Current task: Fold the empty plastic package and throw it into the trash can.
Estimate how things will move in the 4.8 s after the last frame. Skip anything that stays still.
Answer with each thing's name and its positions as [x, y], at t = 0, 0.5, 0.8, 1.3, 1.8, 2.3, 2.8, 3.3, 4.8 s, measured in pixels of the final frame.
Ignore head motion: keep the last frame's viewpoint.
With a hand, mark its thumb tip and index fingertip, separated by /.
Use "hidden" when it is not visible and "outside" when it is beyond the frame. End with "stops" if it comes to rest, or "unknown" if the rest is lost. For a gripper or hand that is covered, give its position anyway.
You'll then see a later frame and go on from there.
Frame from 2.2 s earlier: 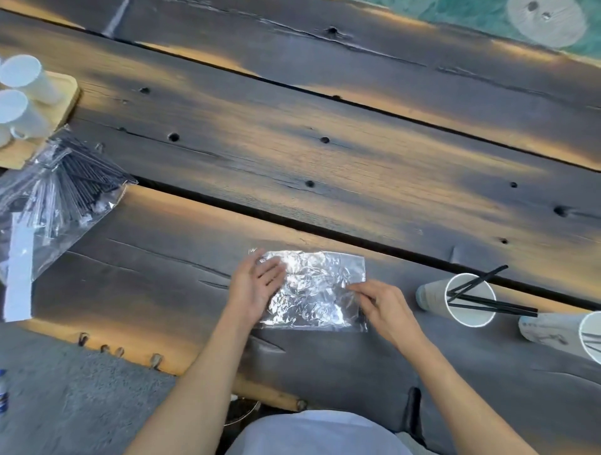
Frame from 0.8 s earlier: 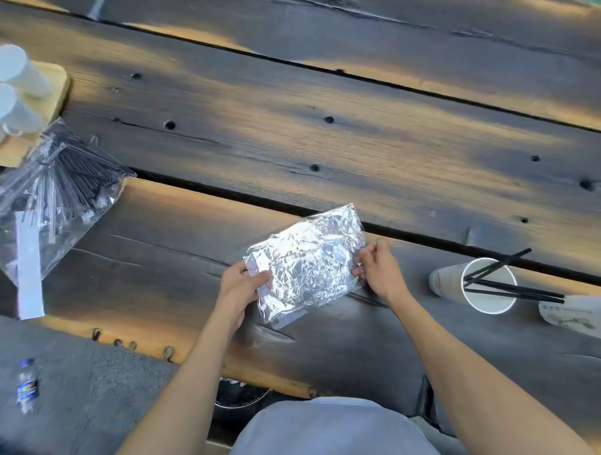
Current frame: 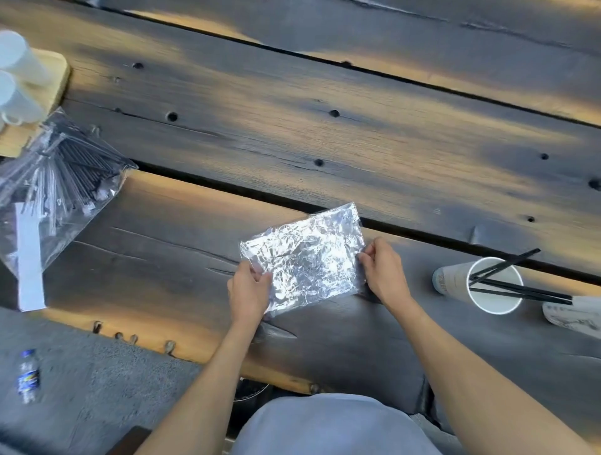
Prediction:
empty clear plastic package: [305, 260] [303, 262] [303, 265] [299, 265] [318, 273] [320, 269] [312, 257] [329, 242] [205, 382]
left hand: [267, 272]/[263, 276] [260, 278]/[257, 276] [253, 276]/[252, 271] [278, 277]/[277, 258] [281, 237]/[286, 231] [290, 245]/[287, 236] [273, 245]/[271, 233] [288, 249]/[286, 246] [196, 411]/[190, 408]
right hand: [364, 255]/[369, 259] [360, 262]/[366, 266] [362, 266]/[368, 270] [328, 273]/[322, 267] [344, 251]/[333, 242] [373, 250]/[378, 236] [339, 242]/[339, 257] [355, 238]/[353, 242] [239, 351]/[245, 353]

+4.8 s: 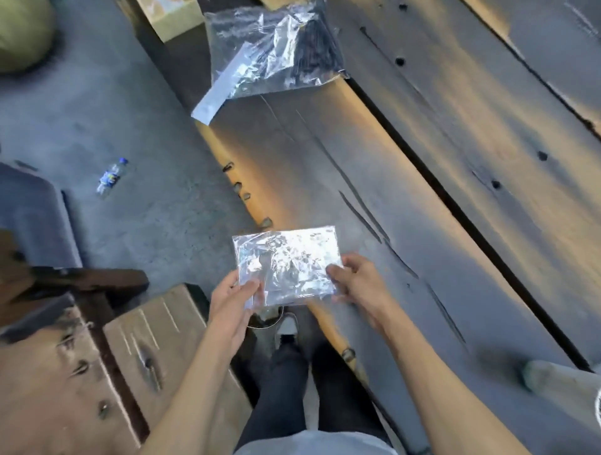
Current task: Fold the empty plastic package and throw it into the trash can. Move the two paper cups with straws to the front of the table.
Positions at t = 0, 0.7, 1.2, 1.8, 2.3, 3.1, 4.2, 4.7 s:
empty clear plastic package: [288, 266] [231, 304] [249, 307] [250, 303] [250, 303] hidden hidden hidden
paper cup with black straws: [566, 389] [566, 389] [566, 389] [566, 389] [566, 389] [566, 389] [579, 393] [584, 392]
left hand: [260, 282]/[257, 275] [203, 325]/[198, 319] [226, 306]/[228, 302] [229, 300]/[227, 297] [177, 233]/[164, 213] outside outside outside
right hand: [328, 268]/[335, 272] [262, 304]/[260, 307] [276, 321]/[270, 317] [270, 303]/[270, 304] [221, 238]/[221, 223] outside outside outside

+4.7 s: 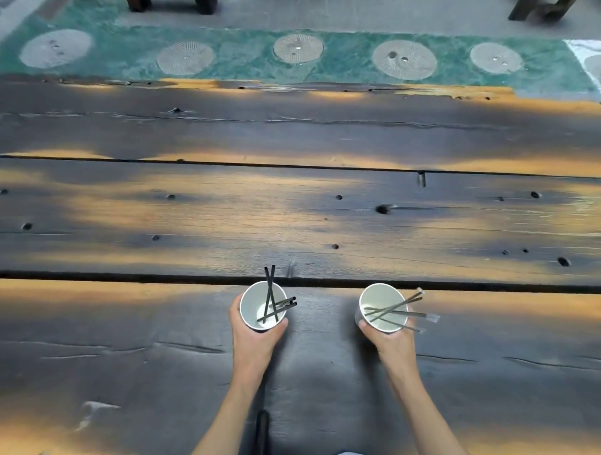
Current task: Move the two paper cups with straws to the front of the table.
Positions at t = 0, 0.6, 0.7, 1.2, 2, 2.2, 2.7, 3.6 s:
paper cup with black straws: [264, 309] [257, 200] [258, 178] [272, 121] [271, 130] [270, 130] [272, 134] [272, 134]
paper cup with wrapped straws: [381, 311] [364, 204] [359, 186] [350, 129] [347, 132] stops
left hand: [288, 322]/[252, 293] [278, 211]/[249, 191] [278, 189]/[250, 170] [287, 129]/[264, 112] [285, 137]/[262, 119] [284, 138]/[260, 119] [279, 139]/[249, 122] [292, 71]/outside
right hand: [358, 323]/[378, 304] [345, 215]/[364, 206] [341, 196]/[362, 187] [336, 134]/[358, 125] [333, 139]/[355, 128] [332, 138]/[355, 128] [343, 140]/[371, 131] [382, 65]/outside

